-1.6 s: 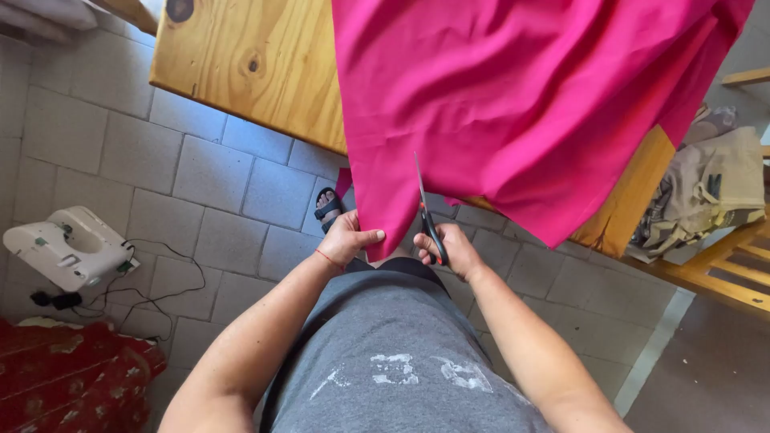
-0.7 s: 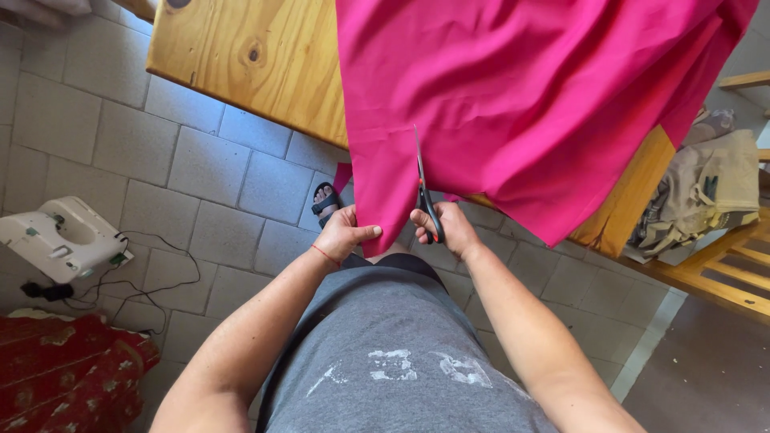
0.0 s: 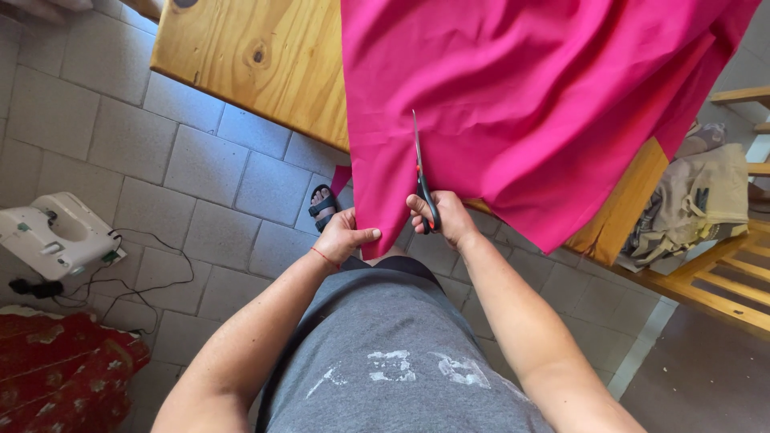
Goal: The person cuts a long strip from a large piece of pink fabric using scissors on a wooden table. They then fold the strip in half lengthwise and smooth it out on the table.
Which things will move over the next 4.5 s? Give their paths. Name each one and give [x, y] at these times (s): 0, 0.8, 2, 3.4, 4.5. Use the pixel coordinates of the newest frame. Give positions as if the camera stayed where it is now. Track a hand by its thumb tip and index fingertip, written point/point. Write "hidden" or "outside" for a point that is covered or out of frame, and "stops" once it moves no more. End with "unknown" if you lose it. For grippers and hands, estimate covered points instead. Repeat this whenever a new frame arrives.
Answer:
black and orange scissors: [422, 178] [419, 163] [419, 131] [418, 105] [411, 91]
large pink fabric: [541, 102] [538, 93] [541, 82] [540, 79] [551, 57]
left hand: [390, 232]/[383, 220] [385, 234]/[377, 220] [381, 235]/[373, 221] [379, 236]/[372, 222] [362, 233]/[343, 219]
right hand: [404, 193]/[412, 212] [404, 175]/[413, 200] [399, 145]/[410, 172] [397, 114]/[409, 145] [392, 98]/[402, 131]

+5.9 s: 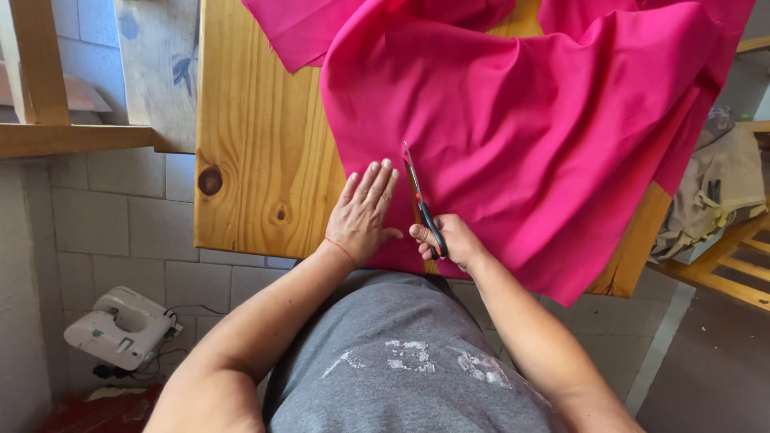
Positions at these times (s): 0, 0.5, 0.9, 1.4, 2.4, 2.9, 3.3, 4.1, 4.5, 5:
black and orange scissors: [421, 204] [416, 200] [414, 197] [414, 184] [411, 157] [412, 144] [410, 131] [410, 114] [409, 107] [408, 102]
large pink fabric: [529, 138] [534, 141] [533, 137] [531, 135] [531, 131] [530, 126] [528, 124] [531, 121] stops
left hand: [400, 238]/[397, 173] [400, 265]/[406, 194] [401, 263]/[406, 195] stops
right hand: [407, 223]/[417, 238] [400, 218]/[411, 235] [398, 214]/[409, 233] [397, 201]/[410, 220] [394, 174]/[407, 196] [395, 161]/[409, 185] [394, 148]/[408, 173] [394, 136]/[402, 159] [391, 130]/[401, 154] [390, 125]/[401, 149]

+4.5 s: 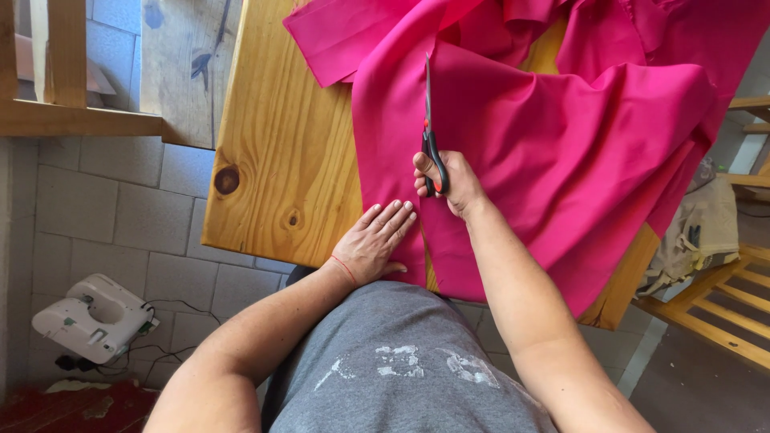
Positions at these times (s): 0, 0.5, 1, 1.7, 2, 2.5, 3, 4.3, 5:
black and orange scissors: [428, 129] [428, 124] [453, 177] [484, 193] [565, 191] [596, 10] [636, 45] [667, 17] [662, 62]
large pink fabric: [541, 154] [547, 154] [566, 149] [566, 149] [566, 149] [582, 60] [571, 10] [571, 22] [571, 22]
long pink fabric strip: hidden hidden [377, 130] [347, 113] [213, 42] [394, 175] [398, 123] [443, 112] [361, 146]
left hand: [407, 274]/[415, 216] [405, 274]/[415, 216] [383, 238]/[396, 211] [327, 147]/[306, 107] [159, 100]/[157, 84] [397, 234]/[392, 230] [385, 149]/[409, 128] [448, 13]/[437, 17] [349, 176]/[349, 180]
right hand: [410, 149]/[415, 172] [409, 145]/[415, 168] [436, 208]/[451, 215] [455, 220]/[477, 213] [522, 209]/[580, 202] [542, 50]/[545, 62] [570, 66]/[603, 68] [625, 62]/[675, 39] [481, 198]/[490, 196]

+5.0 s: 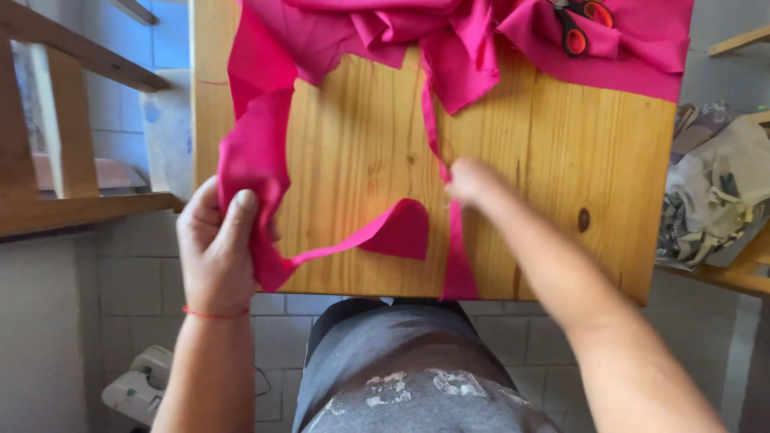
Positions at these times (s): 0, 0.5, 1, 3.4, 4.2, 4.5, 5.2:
long pink fabric strip: [255, 162] [322, 189] [272, 188] [503, 205] [494, 172] [474, 180] [454, 188]
left hand: [249, 191]/[253, 195] [330, 240]/[323, 197] [288, 213]/[283, 227] [271, 264]/[272, 261] [218, 230]/[213, 227] [265, 184]/[266, 170] [420, 242]/[420, 233]
right hand: [446, 195]/[457, 191] [345, 344]/[344, 328] [611, 272]/[600, 270] outside outside outside [518, 254]/[514, 232]

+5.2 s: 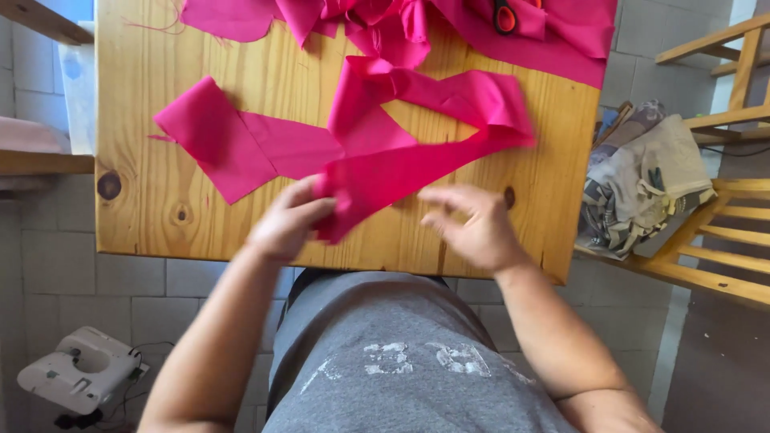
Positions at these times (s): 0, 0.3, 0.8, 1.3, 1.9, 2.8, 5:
long pink fabric strip: [373, 150] [347, 171] [338, 188] [344, 180] [390, 207] [390, 201] [309, 164]
left hand: [336, 205]/[338, 196] [148, 225]/[152, 210] [33, 178]/[38, 166] [151, 149]/[152, 153] [304, 216]/[292, 220] [265, 217]/[252, 211] unknown
right hand: [425, 217]/[422, 194] [437, 201]/[421, 167] [517, 199]/[526, 199] [486, 218]/[489, 194] [536, 214]/[543, 198] [534, 216]/[541, 206] [516, 192]/[545, 174]

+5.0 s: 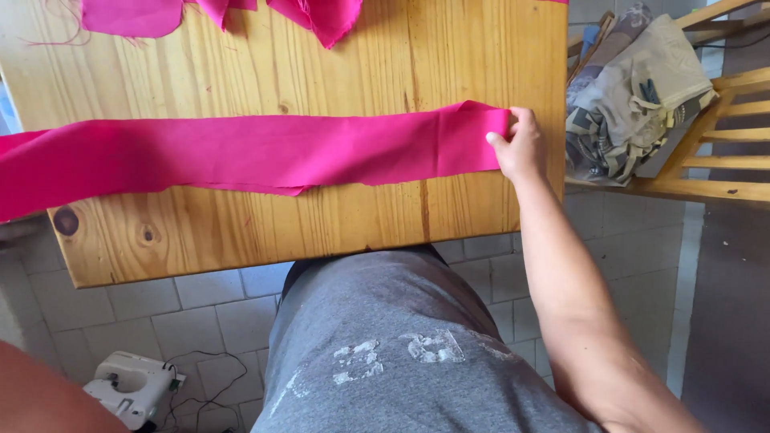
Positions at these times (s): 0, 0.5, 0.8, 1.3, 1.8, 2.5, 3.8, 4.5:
long pink fabric strip: [265, 150] [310, 158] [319, 154] [292, 151] [304, 140] [275, 134] [383, 143] [328, 148]
right hand: [489, 133]/[516, 107] [589, 105]/[603, 100] [599, 107]/[610, 101] [453, 155]/[462, 116] [545, 116]/[566, 109] [536, 143]/[545, 146] [758, 73]/outside [659, 175]/[667, 150]

